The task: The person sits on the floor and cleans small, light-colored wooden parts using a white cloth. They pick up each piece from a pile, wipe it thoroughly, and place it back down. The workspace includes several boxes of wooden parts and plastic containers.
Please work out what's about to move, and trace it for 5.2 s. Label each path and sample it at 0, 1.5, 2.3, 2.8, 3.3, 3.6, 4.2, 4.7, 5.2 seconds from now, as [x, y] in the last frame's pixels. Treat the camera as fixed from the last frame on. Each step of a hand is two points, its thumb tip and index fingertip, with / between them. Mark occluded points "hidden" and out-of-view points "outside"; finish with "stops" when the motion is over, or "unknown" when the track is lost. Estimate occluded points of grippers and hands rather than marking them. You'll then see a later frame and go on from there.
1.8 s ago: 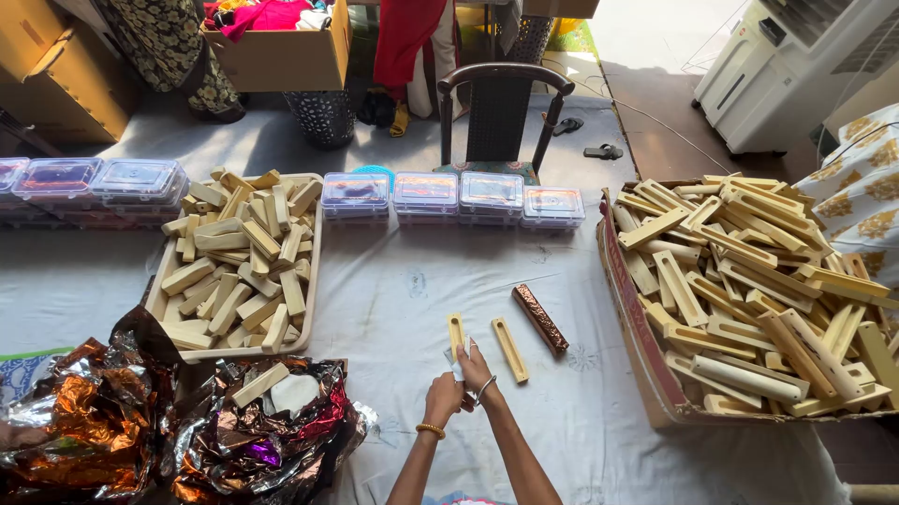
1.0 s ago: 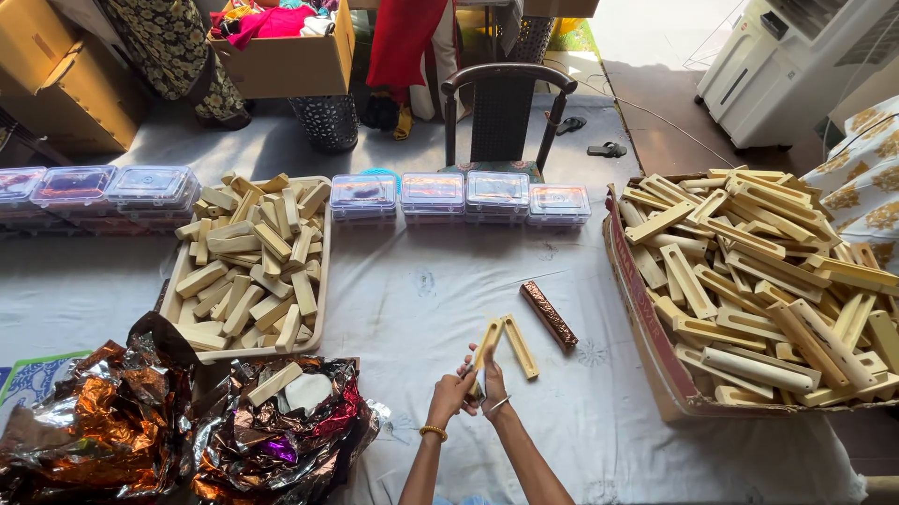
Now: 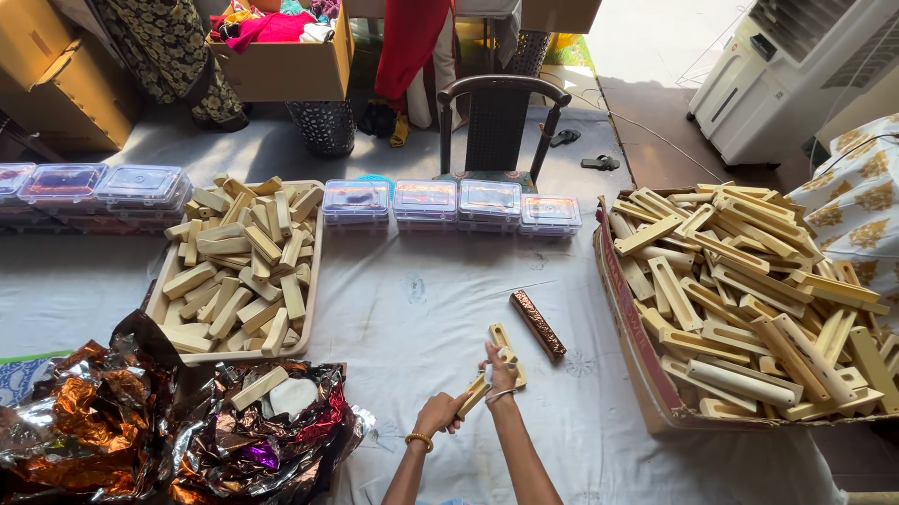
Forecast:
light wooden slotted block: [483, 384] [479, 389] [496, 363] [501, 366] [486, 385] [482, 362] [481, 372] [474, 354] [433, 387]
small white cloth: [492, 372] [510, 369] [481, 378] [491, 377] [518, 373] [469, 387] [478, 377] [462, 388] [451, 410]
left hand: [471, 391]/[461, 423] [466, 392]/[451, 416] [477, 394]/[469, 383] [467, 377]/[474, 391] [463, 390]/[464, 409] [461, 385]/[463, 402] [454, 388]/[455, 407] [457, 382]/[449, 399] [425, 370]/[423, 356]
right hand: [488, 342]/[496, 348] [512, 342]/[517, 350] [481, 348]/[486, 355] [499, 347]/[494, 355] [527, 340]/[527, 355] [469, 348]/[474, 358] [483, 342]/[486, 358] [453, 353]/[460, 363] [430, 423]/[441, 413]

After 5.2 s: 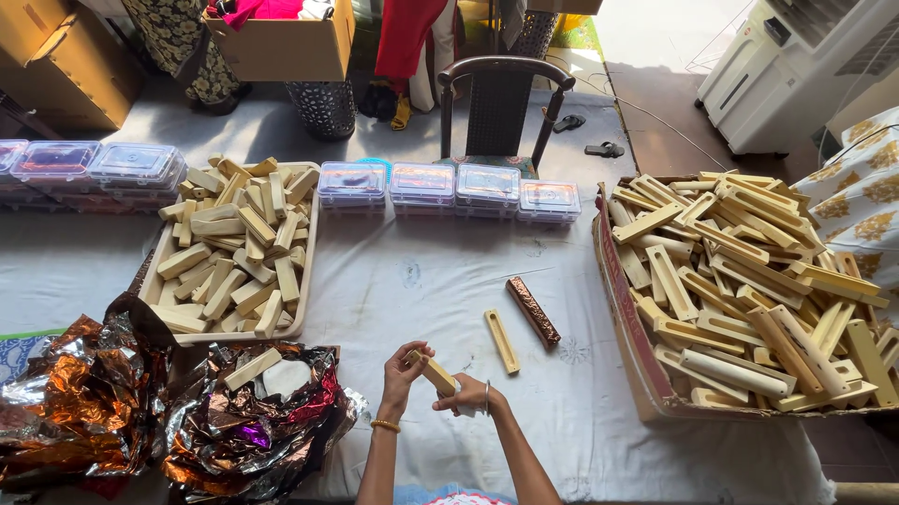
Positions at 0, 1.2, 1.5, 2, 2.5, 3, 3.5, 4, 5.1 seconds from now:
light wooden slotted block: [435, 373] [428, 369] [459, 376] [448, 377] [477, 384] [460, 371] [458, 373] [462, 372] [467, 364]
small white cloth: [452, 397] [442, 366] [444, 370] [476, 372] [512, 348] [478, 353] [478, 357] [485, 353] [486, 348]
left hand: [428, 356]/[426, 342] [412, 359]/[404, 363] [437, 363]/[430, 363] [432, 365]/[422, 363] [468, 372]/[476, 387] [463, 387]/[459, 392] [457, 387]/[459, 381] [465, 387]/[459, 368] [470, 375]/[453, 375]
right hand: [432, 409]/[442, 399] [444, 369]/[432, 352] [445, 376]/[445, 362] [455, 393]/[461, 369] [502, 334]/[504, 339] [492, 341]/[468, 339] [476, 346]/[472, 337] [473, 341]/[477, 351] [484, 337]/[474, 342]

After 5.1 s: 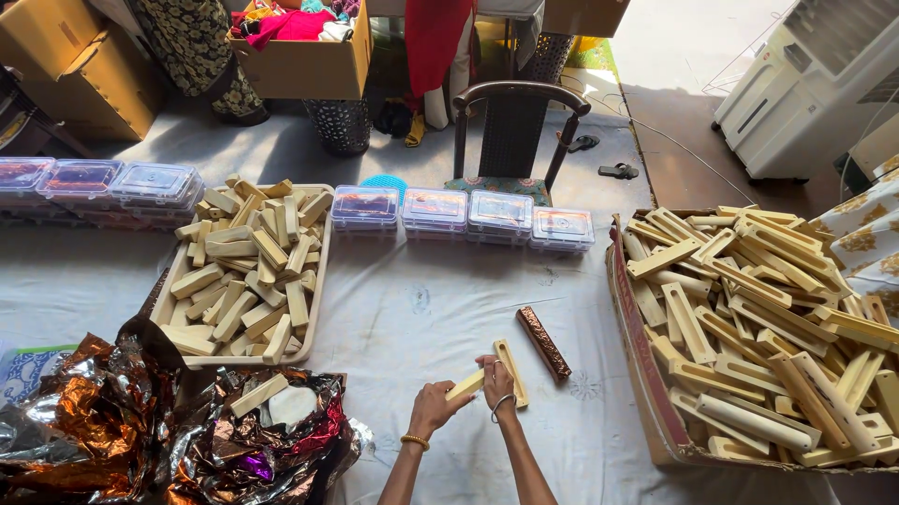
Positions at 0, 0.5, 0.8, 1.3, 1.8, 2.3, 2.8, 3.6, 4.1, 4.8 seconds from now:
light wooden slotted block: [471, 383] [479, 391] [484, 386] [480, 378] [486, 383] [488, 385] [484, 396] [488, 375] [489, 392] [454, 387]
small white cloth: [490, 368] [498, 373] [506, 366] [475, 385] [498, 379] [500, 374] [509, 374] [479, 395] [498, 385] [522, 388]
left hand: [474, 394]/[457, 393] [474, 385]/[480, 409] [478, 390]/[476, 410] [475, 387]/[469, 410] [475, 402]/[468, 410] [481, 405]/[466, 415] [467, 393]/[469, 426] [463, 383]/[470, 413] [472, 402]/[468, 419] [446, 407]/[435, 412]
right hand: [489, 356]/[478, 361] [510, 346]/[501, 355] [496, 350]/[493, 357] [472, 354]/[475, 367] [492, 350]/[493, 351] [492, 351]/[496, 354] [516, 350]/[511, 355] [481, 363]/[478, 365] [504, 356]/[503, 361] [526, 367]/[537, 370]

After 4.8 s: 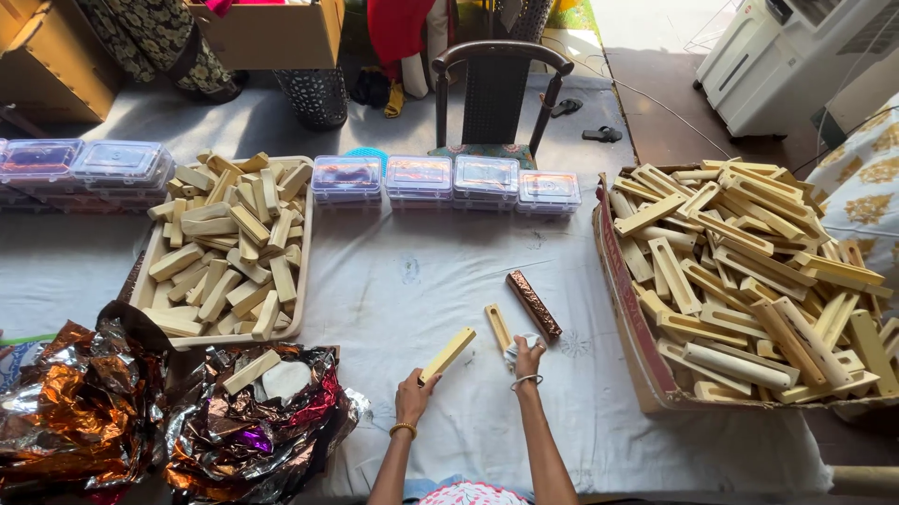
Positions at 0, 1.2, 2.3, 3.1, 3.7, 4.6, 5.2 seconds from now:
small white cloth: [514, 353] [459, 344] [465, 339] [442, 348] [420, 378] [423, 370] [439, 353]
left hand: [440, 374]/[430, 380] [413, 372]/[424, 367] [415, 371]/[426, 370] [415, 369]/[426, 366] [401, 363]/[422, 364] [409, 369]/[421, 371] [411, 369]/[424, 368]
right hand: [517, 334]/[528, 336] [449, 346]/[457, 323] [456, 338]/[462, 317] [438, 360]/[432, 337] [423, 387]/[410, 365] [429, 380]/[414, 359] [435, 368]/[432, 343]

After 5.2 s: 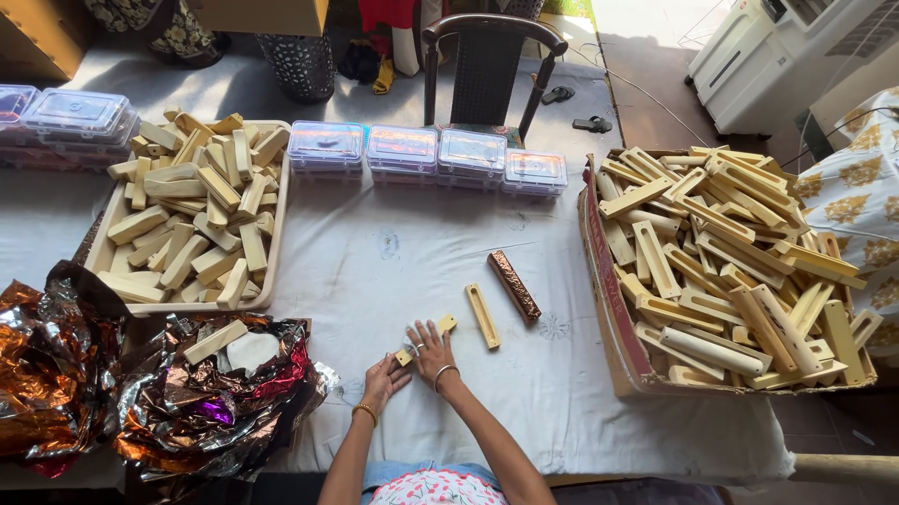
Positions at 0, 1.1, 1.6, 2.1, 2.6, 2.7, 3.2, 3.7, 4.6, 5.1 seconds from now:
small white cloth: [419, 335] [408, 348] [425, 336] [444, 335] [397, 354] [407, 351] [416, 341] [440, 325] [437, 328] [412, 350]
left hand: [389, 351]/[403, 350] [405, 362]/[401, 350] [405, 365]/[401, 350] [402, 360]/[398, 348] [394, 353]/[398, 347] stops
right hand: [414, 350]/[412, 324] [408, 354]/[402, 333] [416, 344]/[418, 329] [440, 346]/[434, 326] [405, 360]/[395, 350] [414, 358]/[404, 348] [410, 355]/[407, 343] [425, 337]/[431, 324] [426, 336]/[431, 327] [415, 355]/[415, 345]

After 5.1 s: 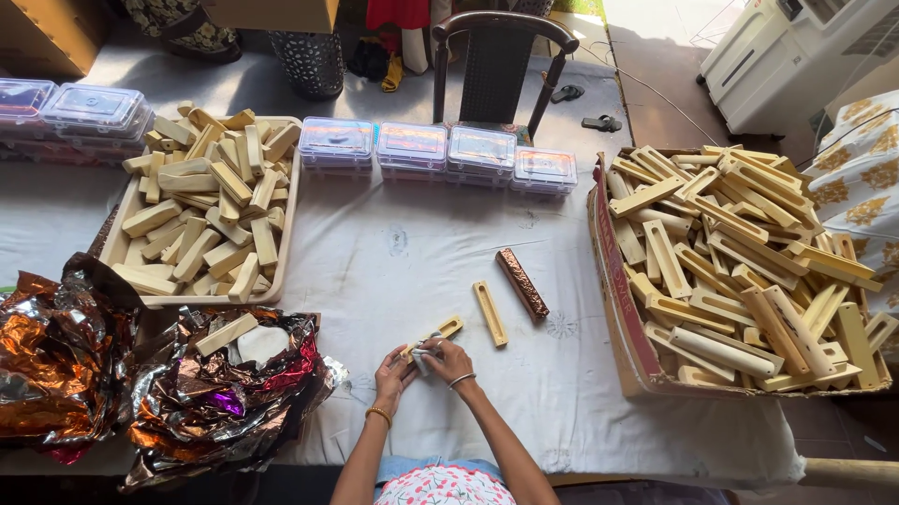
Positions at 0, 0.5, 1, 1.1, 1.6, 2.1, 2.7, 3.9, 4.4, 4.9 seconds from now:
small white cloth: [420, 351] [451, 325] [410, 347] [427, 334] [412, 340] [446, 321] [414, 346] [446, 330] [457, 332] [415, 347]
left hand: [406, 354]/[405, 344] [404, 353]/[405, 346] [382, 348]/[404, 352] [394, 350]/[408, 346] [387, 347]/[404, 349] [412, 356]/[410, 347] [407, 357]/[403, 343] [407, 357]/[407, 344] [417, 356]/[414, 349] [391, 347]/[407, 349]
right hand: [422, 355]/[422, 345] [451, 330]/[451, 321] [405, 368]/[398, 344] [417, 356]/[414, 330] [401, 362]/[402, 333] [434, 338]/[435, 314] [403, 364]/[395, 342] [440, 348]/[433, 327] [453, 348]/[448, 324] [403, 370]/[393, 349]

